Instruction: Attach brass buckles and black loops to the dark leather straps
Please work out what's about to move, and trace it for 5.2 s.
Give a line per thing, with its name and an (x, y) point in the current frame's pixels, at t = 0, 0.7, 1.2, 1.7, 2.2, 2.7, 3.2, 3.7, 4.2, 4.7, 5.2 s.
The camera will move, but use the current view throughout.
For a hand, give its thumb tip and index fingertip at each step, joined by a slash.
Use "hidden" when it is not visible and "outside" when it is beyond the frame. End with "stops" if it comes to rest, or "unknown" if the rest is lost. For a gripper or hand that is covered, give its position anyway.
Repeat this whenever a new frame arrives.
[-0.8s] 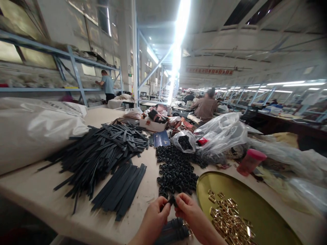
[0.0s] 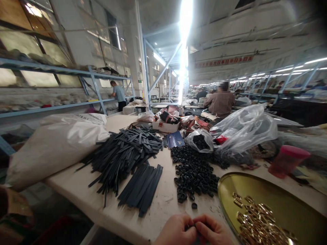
dark leather strap: (193, 228) (186, 219) (186, 239) outside outside (194, 244) (183, 215) (176, 215) (174, 212) stops
dark leather strap: hidden hidden hidden hidden hidden hidden hidden hidden (174, 242) (183, 236) (193, 226)
brass buckle: hidden hidden (203, 237) outside outside outside hidden hidden hidden hidden (194, 214)
black loop: hidden hidden hidden hidden hidden hidden hidden hidden hidden (198, 210) (196, 222)
left hand: (193, 228)/(195, 236) (191, 230)/(187, 226) outside outside outside outside (179, 207)/(179, 212) (159, 183)/(159, 181) (181, 232)/(187, 224) (187, 241)/(191, 234) (191, 229)/(194, 243)
right hand: (197, 222)/(194, 225) (194, 225)/(189, 228) (195, 231)/(205, 244) (198, 239)/outside outside outside/(189, 239) (191, 218)/(187, 217) (193, 224)/(192, 214) (195, 204)/(192, 205) (195, 209)/(201, 213) (197, 216)/(198, 219)

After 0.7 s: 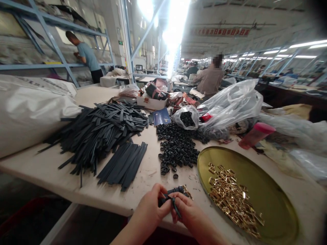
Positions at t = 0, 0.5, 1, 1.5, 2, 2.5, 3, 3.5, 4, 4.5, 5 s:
dark leather strap: (167, 200) (165, 226) (168, 231) (175, 224) (173, 224) (164, 191) (157, 191) stops
dark leather strap: hidden hidden hidden hidden hidden hidden hidden (153, 213) (162, 206) (172, 197) (154, 186)
brass buckle: hidden (181, 207) (184, 212) (184, 219) (185, 220) hidden hidden hidden hidden (174, 186) hidden
black loop: hidden hidden hidden hidden hidden hidden hidden hidden (178, 181) (176, 192) hidden
black loop: hidden hidden hidden hidden hidden hidden hidden hidden hidden (165, 181) (170, 174)
left hand: (170, 200)/(167, 197) (173, 220)/(173, 217) (170, 226)/(172, 221) (179, 228)/(177, 224) (173, 227)/(174, 237) (160, 180)/(160, 184) (142, 161)/(141, 159) (161, 204)/(167, 195) (166, 210)/(171, 203) (170, 200)/(172, 210) (155, 186)/(158, 192)
right hand: (173, 197)/(168, 199) (174, 203)/(182, 211) (177, 208)/(180, 211) (176, 216)/(176, 222) (175, 216)/(168, 207) (171, 188)/(167, 187) (173, 192)/(172, 184) (175, 175)/(173, 177) (176, 181)/(180, 183) (177, 188)/(178, 189) (172, 176)/(171, 175)

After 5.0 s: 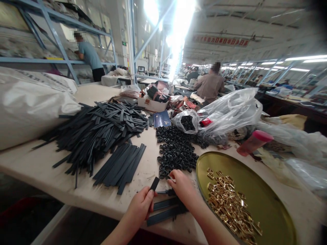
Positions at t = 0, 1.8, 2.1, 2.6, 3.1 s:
dark leather strap: (152, 190) (175, 188) (173, 186) (169, 200) (171, 202)
brass buckle: hidden (205, 172) (184, 192) (178, 197) (173, 197)
left hand: (154, 190)/(156, 197) (182, 189)/(180, 197) (181, 187)/(180, 190) (171, 202)/(170, 209) (173, 207)/(177, 208)
right hand: (171, 180)/(170, 179) (207, 174)/(205, 174) (184, 190)/(185, 195) (179, 200)/(178, 190) (178, 195)/(174, 188)

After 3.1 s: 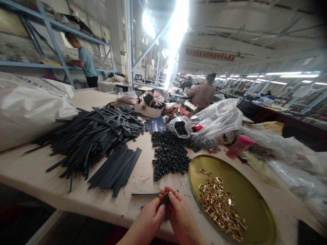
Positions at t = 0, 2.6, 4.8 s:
dark leather strap: (163, 201) (164, 190) (191, 185)
black loop: hidden (183, 172) (189, 184)
left hand: (165, 205)/(169, 207) (169, 190)/(166, 198) (185, 186)/(183, 179)
right hand: (170, 193)/(167, 188) (182, 175)/(183, 176) (201, 176)/(190, 185)

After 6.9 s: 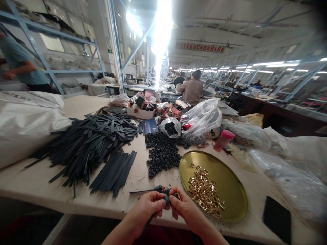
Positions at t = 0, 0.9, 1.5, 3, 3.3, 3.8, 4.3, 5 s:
dark leather strap: (163, 202) (163, 204) (149, 188) (156, 186) (156, 186) (156, 186) (156, 186) hidden
dark leather strap: hidden hidden hidden (146, 180) (151, 165) (158, 153) (169, 145) (177, 147)
brass buckle: (175, 196) (170, 200) hidden (164, 186) (164, 186) hidden hidden hidden
left hand: (169, 202)/(169, 203) (163, 210)/(166, 213) (142, 174)/(142, 177) (150, 173)/(152, 173) (153, 161)/(155, 161) (161, 149)/(163, 149) (170, 143)/(172, 148) (174, 146)/(174, 151)
right hand: (170, 195)/(171, 198) (167, 198)/(162, 199) (155, 183)/(153, 184) (167, 179)/(166, 179) (174, 159)/(173, 159) (173, 160)/(171, 160) (176, 141)/(172, 142) (172, 146)/(171, 149)

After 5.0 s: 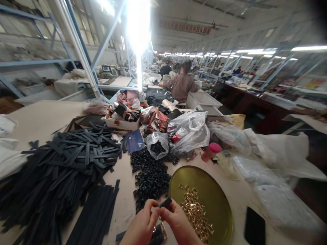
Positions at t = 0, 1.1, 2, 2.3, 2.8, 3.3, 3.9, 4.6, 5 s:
dark leather strap: (165, 204) (153, 187) (145, 209) (148, 205) (150, 208) (150, 217) (151, 196) (150, 189) (152, 196)
brass buckle: hidden (158, 190) (152, 200) (149, 204) (144, 211) (144, 215) hidden hidden hidden
black loop: hidden hidden hidden hidden hidden hidden hidden (156, 179) (154, 192)
left hand: (161, 207)/(161, 207) (158, 190)/(157, 194) (143, 213)/(144, 221) (144, 214)/(143, 219) (146, 214)/(144, 222) (144, 219)/(141, 225) (148, 198)/(150, 199) (149, 188)/(149, 194) (148, 197)/(149, 203)
right hand: (159, 210)/(158, 208) (159, 191)/(159, 193) (153, 201)/(154, 194) (145, 210)/(147, 214) (146, 213)/(148, 213) (147, 219)/(148, 221) (159, 184)/(158, 187) (158, 178)/(157, 177) (156, 192)/(155, 189)

